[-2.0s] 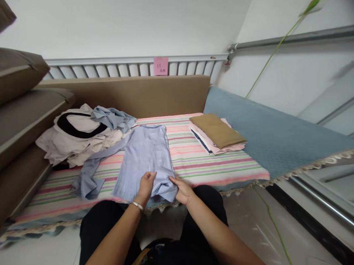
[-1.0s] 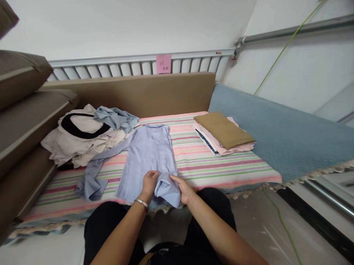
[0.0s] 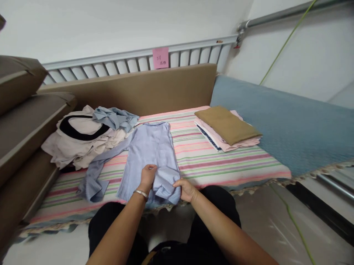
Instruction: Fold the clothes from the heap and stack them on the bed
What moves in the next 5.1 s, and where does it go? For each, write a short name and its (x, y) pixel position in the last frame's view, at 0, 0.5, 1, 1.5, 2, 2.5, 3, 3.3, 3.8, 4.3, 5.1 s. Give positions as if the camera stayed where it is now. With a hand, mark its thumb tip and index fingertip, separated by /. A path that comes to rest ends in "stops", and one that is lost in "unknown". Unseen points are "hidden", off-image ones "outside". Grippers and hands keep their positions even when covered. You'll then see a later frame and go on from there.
light blue striped shirt: (150, 158) (150, 157) (150, 159) (149, 161) (147, 161) (145, 164) (147, 163) (149, 161) stops
left hand: (158, 168)/(156, 168) (156, 168)/(156, 169) (155, 189)/(158, 177) (152, 180)/(156, 177) (155, 181)/(155, 186) (158, 193)/(163, 191) (165, 188)/(166, 192) (166, 184)/(161, 195) (173, 189)/(174, 193) (177, 207)/(181, 201) (159, 199)/(156, 201)

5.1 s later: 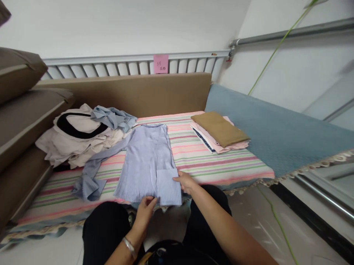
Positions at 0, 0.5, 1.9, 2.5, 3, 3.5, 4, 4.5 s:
light blue striped shirt: (148, 160) (146, 161) (145, 163) (145, 162) (148, 161) (144, 160) (140, 159) (138, 161)
left hand: (157, 197)/(154, 200) (164, 194)/(164, 197) unknown
right hand: (172, 179)/(171, 175) (171, 178)/(169, 173) (166, 159)/(164, 154) (186, 191)/(174, 181) (176, 185)/(168, 179) (167, 189)/(162, 179) (130, 172)/(129, 165) (114, 148)/(113, 146)

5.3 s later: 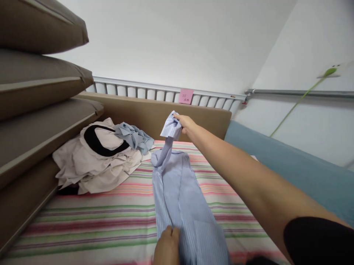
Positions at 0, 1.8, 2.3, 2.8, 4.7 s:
light blue striped shirt: (179, 195) (173, 181) (173, 182) (178, 190) (186, 204)
right hand: (172, 115)/(172, 117) (156, 154)/(155, 151) (157, 154)/(156, 155) (168, 167)/(163, 165) (226, 262)/(224, 262)

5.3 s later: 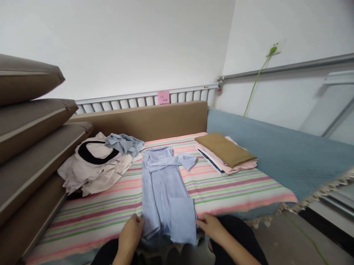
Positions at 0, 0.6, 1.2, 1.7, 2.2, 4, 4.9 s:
light blue striped shirt: (164, 187) (163, 181) (163, 177) (159, 172) (158, 177) (163, 179) (166, 183)
left hand: (144, 217)/(142, 221) (145, 163)/(147, 161) (147, 159)/(149, 155) (160, 175)/(162, 174) (168, 185)/(174, 181) (148, 160)/(147, 156) (176, 200)/(175, 201)
right hand: (196, 216)/(197, 220) (192, 167)/(193, 163) (189, 158)/(190, 158) (173, 170)/(172, 168) (166, 176)/(168, 170) (228, 181)/(226, 181) (187, 211)/(180, 206)

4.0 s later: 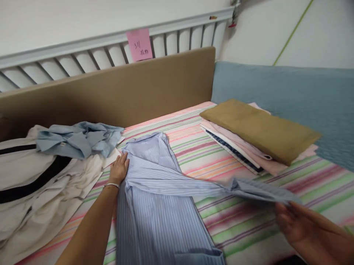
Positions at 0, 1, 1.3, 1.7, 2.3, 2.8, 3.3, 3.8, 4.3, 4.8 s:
light blue striped shirt: (155, 200) (157, 262) (152, 253) (162, 220) (164, 200) (162, 203) (162, 204) (161, 204) (161, 205) (161, 207)
left hand: (128, 160)/(127, 153) outside outside (178, 236)/(177, 229) (168, 195)/(172, 197) (166, 203)/(169, 205) (167, 209)/(172, 204) (172, 206)/(171, 200) (168, 209)/(173, 207) (166, 215)/(172, 216)
right hand: (288, 202)/(282, 199) outside (190, 217)/(196, 222) (190, 186)/(190, 189) (183, 178)/(182, 180) (183, 170)/(181, 172) (184, 178)/(182, 179) (181, 188)/(179, 185) (181, 185)/(180, 187) (181, 181)/(179, 184)

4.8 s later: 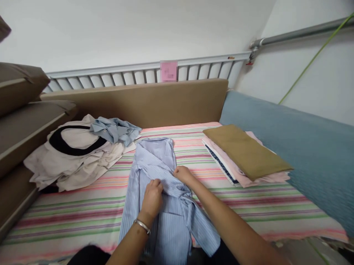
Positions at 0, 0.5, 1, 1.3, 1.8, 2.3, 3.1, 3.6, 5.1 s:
light blue striped shirt: (158, 185) (157, 185) (158, 186) (157, 187) (157, 187) (156, 187) (158, 201) (162, 196) (167, 191)
left hand: (160, 189)/(164, 192) (162, 195)/(167, 191) (162, 195)/(168, 192) (162, 195)/(168, 191) (162, 195)/(168, 192) (161, 196)/(168, 192) (190, 212)/(193, 191) (180, 200)/(175, 197) (190, 200)/(184, 184)
right hand: (175, 174)/(174, 176) (173, 175)/(172, 175) (174, 167)/(173, 167) (169, 176)/(171, 174) (175, 169)/(175, 169) (185, 175)/(182, 176) (210, 210)/(199, 203) (205, 217)/(197, 193) (191, 177)/(191, 174)

